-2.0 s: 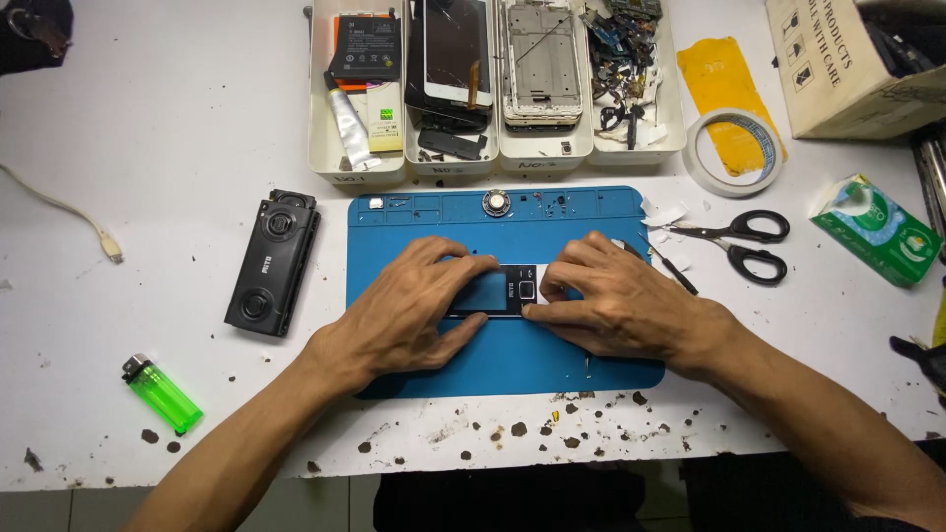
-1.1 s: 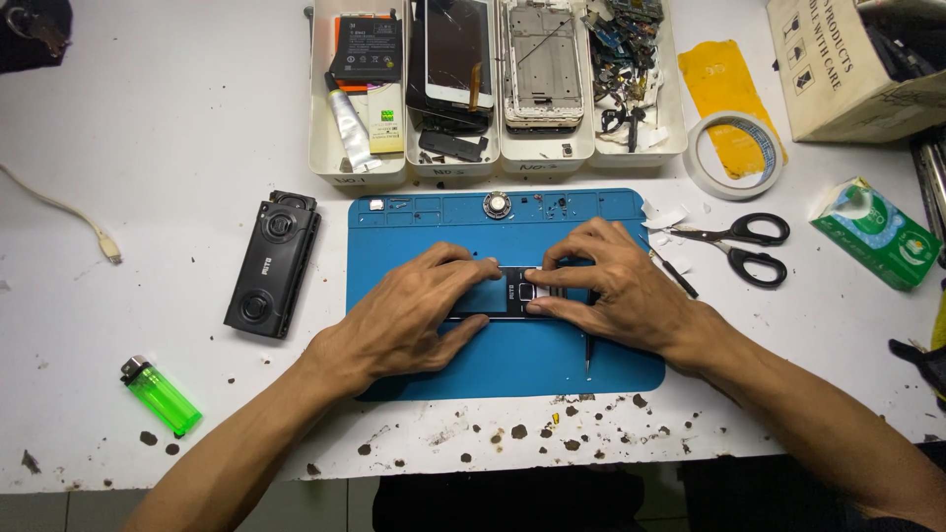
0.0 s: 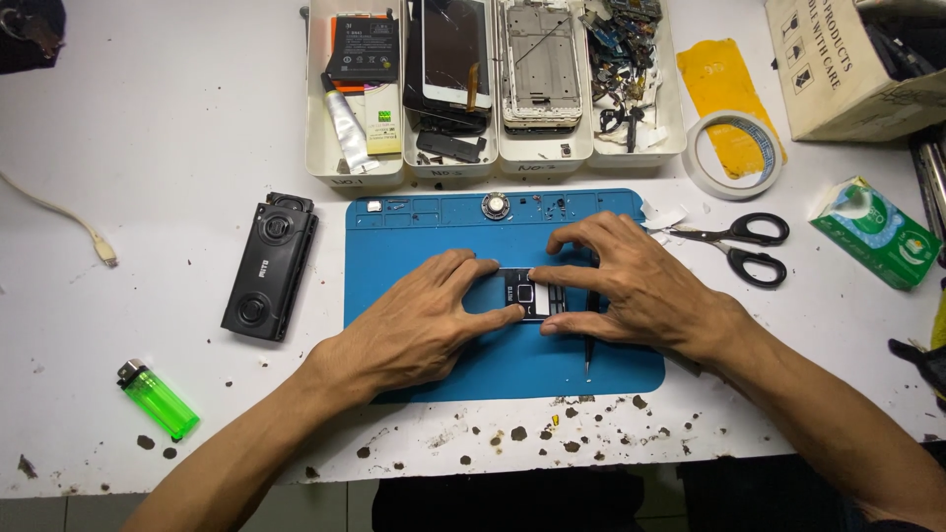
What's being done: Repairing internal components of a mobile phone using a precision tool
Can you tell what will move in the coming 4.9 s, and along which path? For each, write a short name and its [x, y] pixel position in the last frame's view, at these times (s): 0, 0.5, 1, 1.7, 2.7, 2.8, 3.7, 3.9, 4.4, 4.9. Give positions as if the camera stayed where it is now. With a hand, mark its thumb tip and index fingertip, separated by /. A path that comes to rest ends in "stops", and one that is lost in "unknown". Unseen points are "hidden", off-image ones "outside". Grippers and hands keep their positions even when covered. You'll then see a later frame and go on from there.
left hand: [474, 319]/[518, 312] [475, 318]/[513, 313] [478, 317]/[513, 314] [499, 316]/[522, 268] [505, 289]/[518, 273] [511, 287]/[518, 272] [491, 308]/[512, 254] [489, 313]/[508, 262] [472, 316]/[495, 280] [468, 314]/[497, 282]
right hand: [540, 326]/[535, 277] [550, 314]/[536, 264] [536, 341]/[527, 279] [548, 309]/[528, 263] [542, 321]/[525, 267] [541, 315]/[528, 261] [551, 317]/[550, 244] [550, 324]/[552, 253] [555, 317]/[551, 257] [551, 325]/[545, 272]

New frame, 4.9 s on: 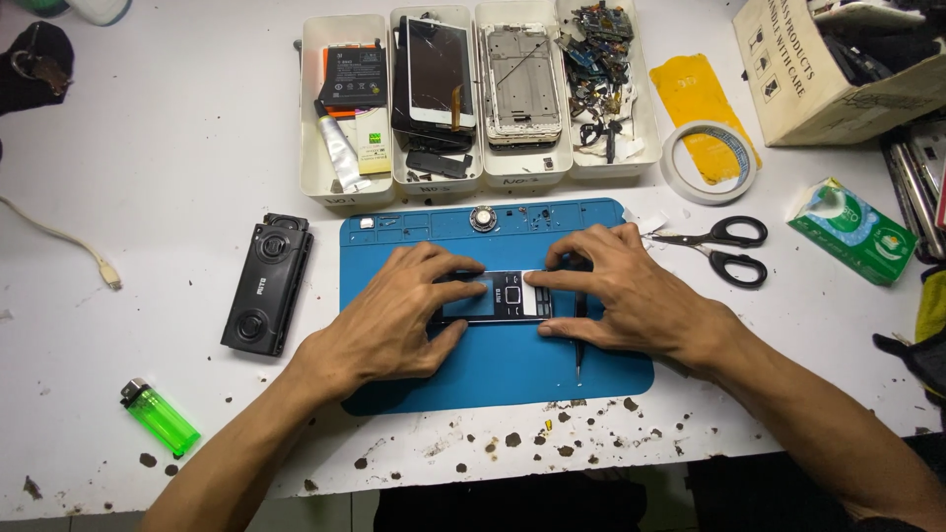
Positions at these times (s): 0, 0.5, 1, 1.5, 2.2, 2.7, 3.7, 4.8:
black precision tweezers: [581, 310] [581, 310] [585, 302] [624, 227] [605, 249] [598, 273] [599, 290] [607, 283]
left hand: [458, 323]/[485, 291] [382, 240]/[380, 244] [393, 319]/[411, 297] [401, 302]/[404, 300] [408, 296]/[408, 300] [475, 322]/[486, 282] [480, 318]/[492, 289] [480, 317]/[492, 288]
right hand: [539, 331]/[531, 280] [584, 280]/[610, 284] [576, 318]/[604, 328] [591, 281]/[578, 256] [564, 286]/[559, 268] [559, 303]/[555, 287] [556, 312]/[553, 300] [560, 302]/[557, 288]

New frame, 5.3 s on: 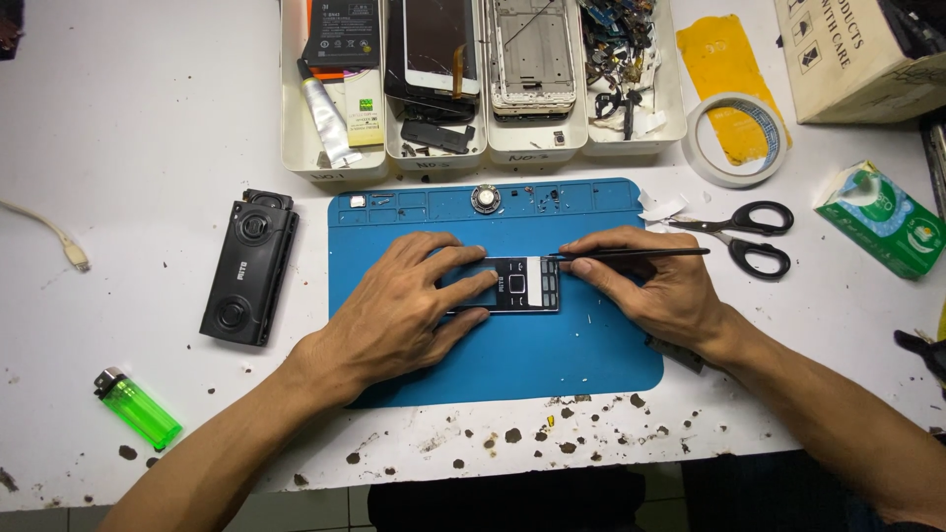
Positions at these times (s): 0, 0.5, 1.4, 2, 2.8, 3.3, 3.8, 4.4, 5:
black precision tweezers: [628, 254] [625, 253] [627, 275] [627, 271] [613, 277] [611, 272] [617, 266] [627, 250] [619, 264]
left hand: [483, 308]/[496, 275] [482, 308]/[496, 275] [483, 308]/[497, 273] [475, 307]/[487, 272] [452, 317]/[452, 271] [431, 317]/[431, 275] [426, 309]/[435, 266] [426, 309]/[433, 270] [481, 316]/[495, 278]
right hand: [577, 259]/[568, 244] [577, 256]/[566, 248] [580, 292]/[571, 284] [579, 291]/[571, 280] [570, 284]/[556, 278] [568, 283]/[555, 273] [578, 281]/[559, 268] [580, 266]/[567, 255] [571, 290]/[560, 275]

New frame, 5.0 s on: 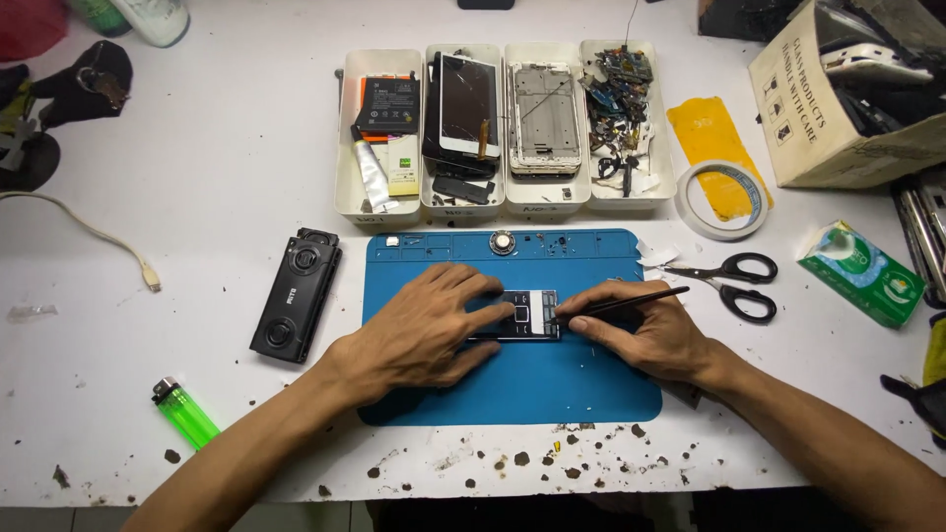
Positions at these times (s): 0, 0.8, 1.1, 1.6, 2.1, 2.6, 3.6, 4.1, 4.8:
black precision tweezers: [619, 303] [610, 322] [611, 322] [611, 327] [607, 325] [610, 320] [621, 321] [619, 322] [618, 330]
right hand: [577, 324]/[567, 310] [568, 332]/[556, 324] [568, 333]/[556, 323] [567, 336]/[553, 329] [563, 330]/[551, 330] [567, 325]/[555, 325] [576, 332]/[566, 328] [575, 334]/[562, 330] [570, 335]/[557, 335]

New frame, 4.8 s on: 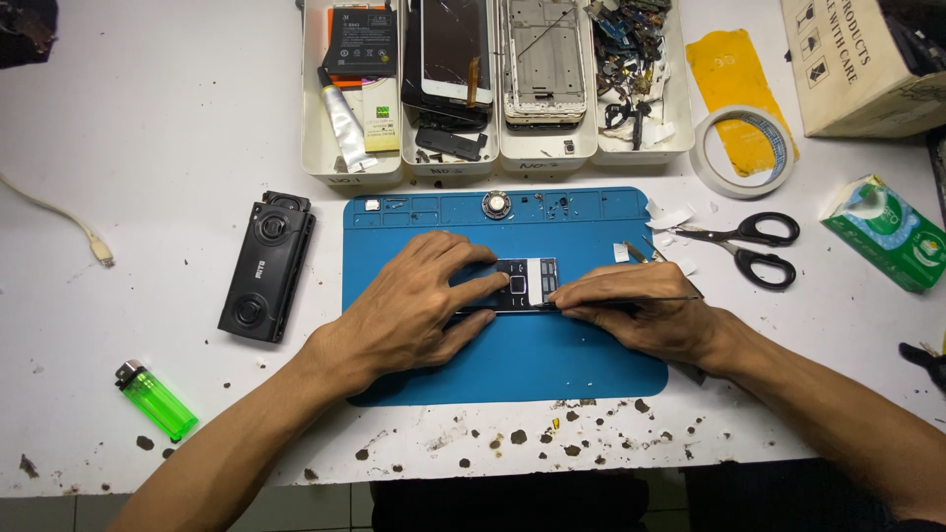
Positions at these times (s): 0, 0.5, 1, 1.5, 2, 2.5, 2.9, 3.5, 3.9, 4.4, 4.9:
left hand: [489, 309]/[507, 280] [489, 310]/[507, 281] [490, 310]/[506, 281] [490, 310]/[506, 281] [490, 310]/[506, 281] [489, 310]/[505, 281] [490, 309]/[506, 282] [489, 309]/[505, 282] [489, 310]/[507, 279] [484, 314]/[523, 296] [481, 311]/[525, 303]

